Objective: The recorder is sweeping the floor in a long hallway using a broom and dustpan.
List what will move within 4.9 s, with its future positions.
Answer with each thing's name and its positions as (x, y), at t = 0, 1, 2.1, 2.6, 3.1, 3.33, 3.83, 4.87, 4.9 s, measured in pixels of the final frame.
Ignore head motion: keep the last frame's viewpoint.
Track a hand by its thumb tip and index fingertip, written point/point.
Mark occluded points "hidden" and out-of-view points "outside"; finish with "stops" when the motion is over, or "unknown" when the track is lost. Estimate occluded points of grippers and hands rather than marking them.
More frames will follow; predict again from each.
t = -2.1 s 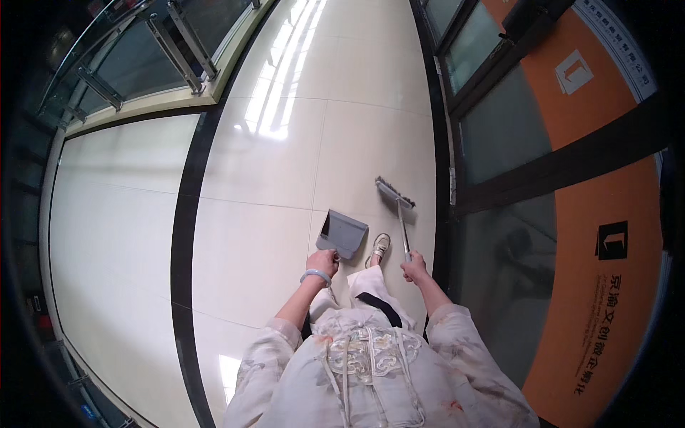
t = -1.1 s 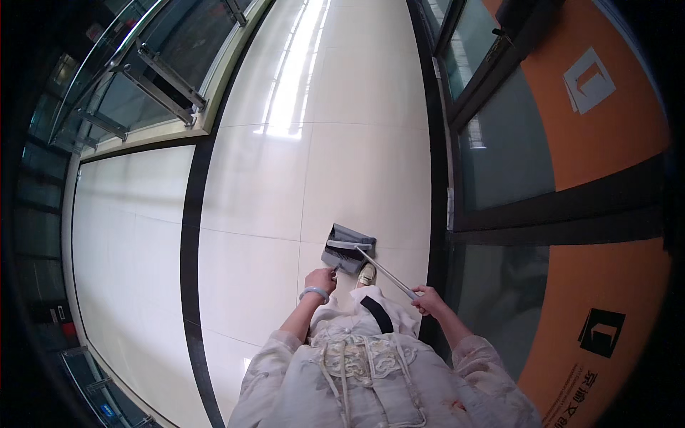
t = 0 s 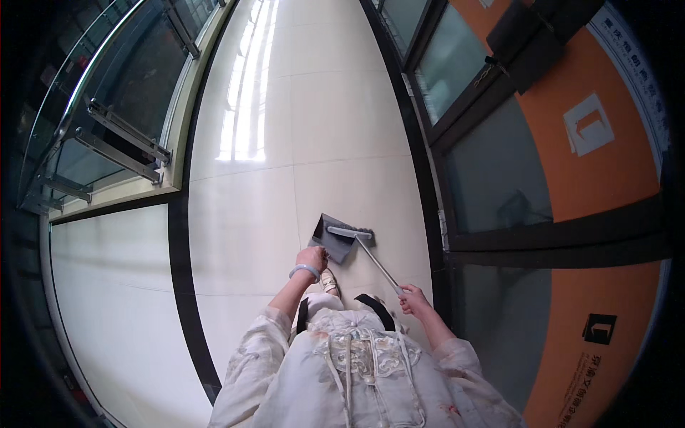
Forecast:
gray long-handled dustpan: (333, 240) (342, 227) (418, 220) (410, 218) (400, 187) (380, 168) (352, 157) (373, 116) (375, 115)
gray broom with metal handle: (363, 245) (389, 220) (449, 203) (421, 219) (449, 175) (398, 181) (413, 146) (396, 110) (394, 115)
left hand: (325, 257)/(323, 257) (332, 254)/(328, 253) (391, 245)/(390, 245) (398, 237)/(391, 238) (375, 197)/(372, 199) (366, 186)/(363, 187) (331, 172)/(330, 174) (370, 133)/(367, 136) (372, 130)/(369, 133)
right hand: (400, 298)/(400, 286) (414, 303)/(417, 292) (459, 259)/(458, 249) (450, 274)/(448, 264) (445, 222)/(448, 214) (418, 228)/(418, 220) (416, 187)/(417, 181) (424, 142)/(422, 138) (426, 145)/(423, 140)

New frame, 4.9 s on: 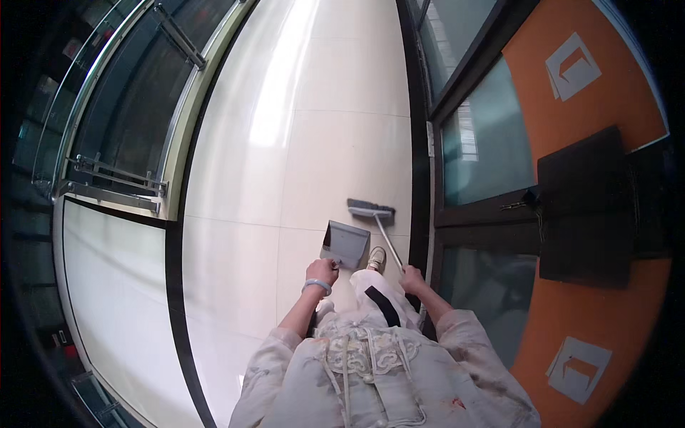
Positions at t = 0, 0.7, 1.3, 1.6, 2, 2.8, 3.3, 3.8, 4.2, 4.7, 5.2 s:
gray long-handled dustpan: (346, 244) (368, 206) (333, 175) (309, 163) (320, 150) (379, 123) (380, 122) (379, 111) (339, 94) (324, 93) (318, 88)
gray broom with metal handle: (381, 227) (410, 185) (389, 157) (350, 170) (379, 143) (402, 122) (401, 115) (408, 97) (396, 99) (360, 108) (375, 87)
left hand: (335, 269)/(333, 268) (364, 241)/(358, 238) (322, 198)/(322, 196) (306, 187)/(306, 187) (312, 171)/(313, 171) (366, 144)/(364, 144) (365, 146)/(364, 146) (355, 120)/(353, 122) (334, 106)/(333, 108) (317, 99)/(315, 102) (316, 96)/(314, 100)
right hand: (405, 275)/(406, 267) (415, 244)/(418, 237) (399, 211)/(403, 205) (371, 213)/(375, 205) (399, 203)/(403, 195) (444, 158)/(441, 155) (426, 153)/(428, 149) (428, 134)/(430, 133) (387, 128)/(390, 129) (374, 137)/(380, 138) (384, 118)/(387, 120)

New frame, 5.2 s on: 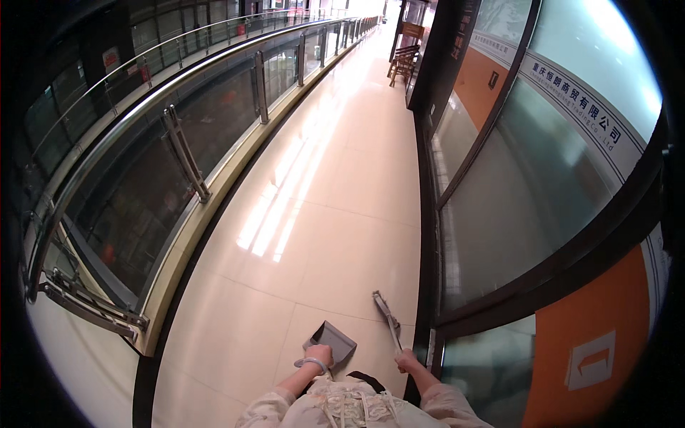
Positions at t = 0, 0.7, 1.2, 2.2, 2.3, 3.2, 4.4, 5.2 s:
gray long-handled dustpan: (332, 343) (334, 338) (377, 324) (411, 306) (409, 304) (367, 268) (343, 248) (395, 217)
gray broom with metal handle: (391, 323) (382, 334) (418, 316) (415, 309) (423, 300) (409, 270) (359, 254) (424, 220)
left hand: (329, 356)/(326, 355) (328, 354)/(327, 353) (366, 348)/(364, 347) (397, 325)/(394, 326) (396, 326)/(393, 326) (367, 289)/(365, 289) (346, 263)/(343, 264) (391, 235)/(389, 237)
right hand: (393, 363)/(396, 362) (416, 369)/(417, 367) (421, 358)/(425, 351) (447, 348)/(445, 346) (455, 342)/(454, 339) (436, 309)/(436, 306) (400, 280)/(398, 277) (436, 251)/(437, 248)

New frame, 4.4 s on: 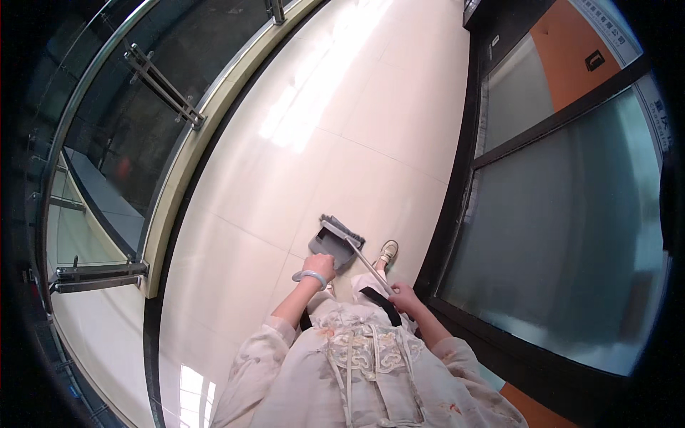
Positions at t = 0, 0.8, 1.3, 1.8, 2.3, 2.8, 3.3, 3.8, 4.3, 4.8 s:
gray long-handled dustpan: (333, 245) (412, 206) (418, 207) (414, 206) (399, 185) (364, 156) (341, 137) (341, 131) (375, 120) (414, 107)
gray broom with metal handle: (354, 248) (450, 206) (458, 199) (429, 217) (450, 175) (386, 168) (402, 131) (378, 132) (395, 127) (459, 105)
left hand: (331, 268)/(329, 266) (399, 235)/(397, 235) (396, 231)/(396, 230) (398, 228)/(398, 227) (378, 200)/(378, 199) (357, 172)/(356, 172) (332, 157)/(332, 158) (338, 148)/(338, 148) (370, 139)/(368, 141) (403, 122)/(400, 124)
right hand: (392, 297)/(392, 289) (451, 256)/(454, 251) (478, 255)/(478, 248) (456, 273)/(455, 264) (462, 223)/(464, 222) (428, 219)/(427, 215) (409, 174)/(409, 170) (428, 175)/(427, 172) (430, 162)/(429, 156) (474, 142)/(474, 141)

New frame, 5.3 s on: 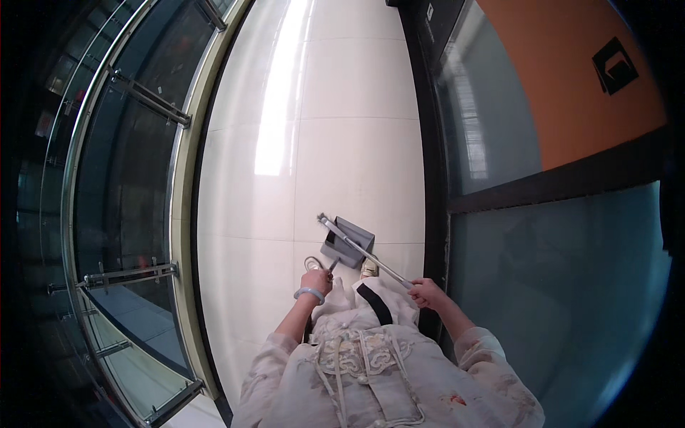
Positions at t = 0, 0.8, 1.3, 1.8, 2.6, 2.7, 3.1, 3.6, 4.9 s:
gray long-handled dustpan: (348, 243) (342, 233) (320, 210) (299, 201) (306, 183) (316, 174) (362, 144) (362, 138) (297, 86)
gray broom with metal handle: (355, 246) (351, 227) (390, 212) (320, 206) (329, 176) (348, 160) (425, 126) (399, 140) (354, 94)
left hand: (328, 280)/(329, 277) (315, 254)/(318, 249) (295, 227)/(294, 225) (285, 224)/(286, 222) (296, 203)/(295, 204) (302, 197)/(301, 197) (338, 173)/(337, 175) (340, 161)/(339, 163) (283, 100)/(285, 102)
right hand: (409, 293)/(408, 288) (358, 286)/(360, 289) (373, 261)/(377, 258) (346, 255)/(349, 250) (381, 213)/(381, 206) (398, 203)/(398, 196) (424, 173)/(427, 167) (429, 190)/(430, 184) (357, 127)/(361, 122)

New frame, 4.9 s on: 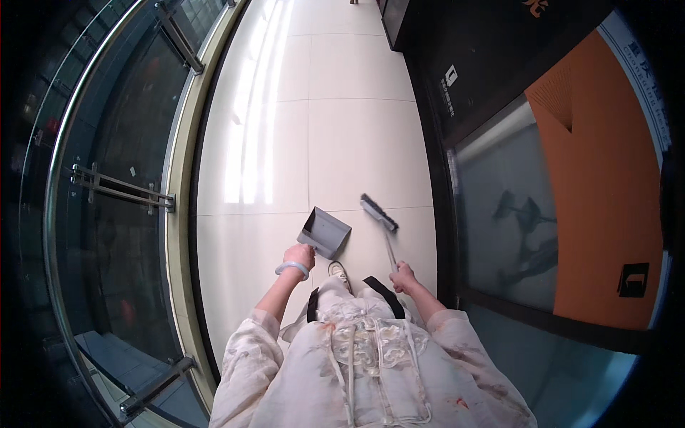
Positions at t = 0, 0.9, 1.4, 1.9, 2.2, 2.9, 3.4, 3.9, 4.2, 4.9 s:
gray long-handled dustpan: (324, 232) (323, 229) (368, 191) (392, 168) (400, 161) (391, 136) (361, 103) (345, 100) stops
gray broom with metal handle: (385, 230) (347, 220) (416, 161) (410, 170) (436, 156) (412, 146) (407, 105) (368, 108) (372, 99) (362, 96)
left hand: (310, 256)/(312, 256) (311, 255)/(312, 254) (348, 220)/(348, 221) (376, 186)/(372, 189) (380, 178)/(374, 181) (381, 146)/(378, 150) (349, 122)/(346, 125) (332, 113)/(331, 116) (331, 107)/(329, 111) (335, 107)/(334, 109)
right hand: (392, 277)/(394, 266) (395, 248)/(391, 239) (443, 202)/(440, 195) (443, 211)/(440, 205) (464, 201)/(462, 195) (452, 185)/(453, 184) (425, 130)/(425, 130) (381, 142)/(381, 138) (409, 127)/(409, 126) (413, 116)/(409, 117)

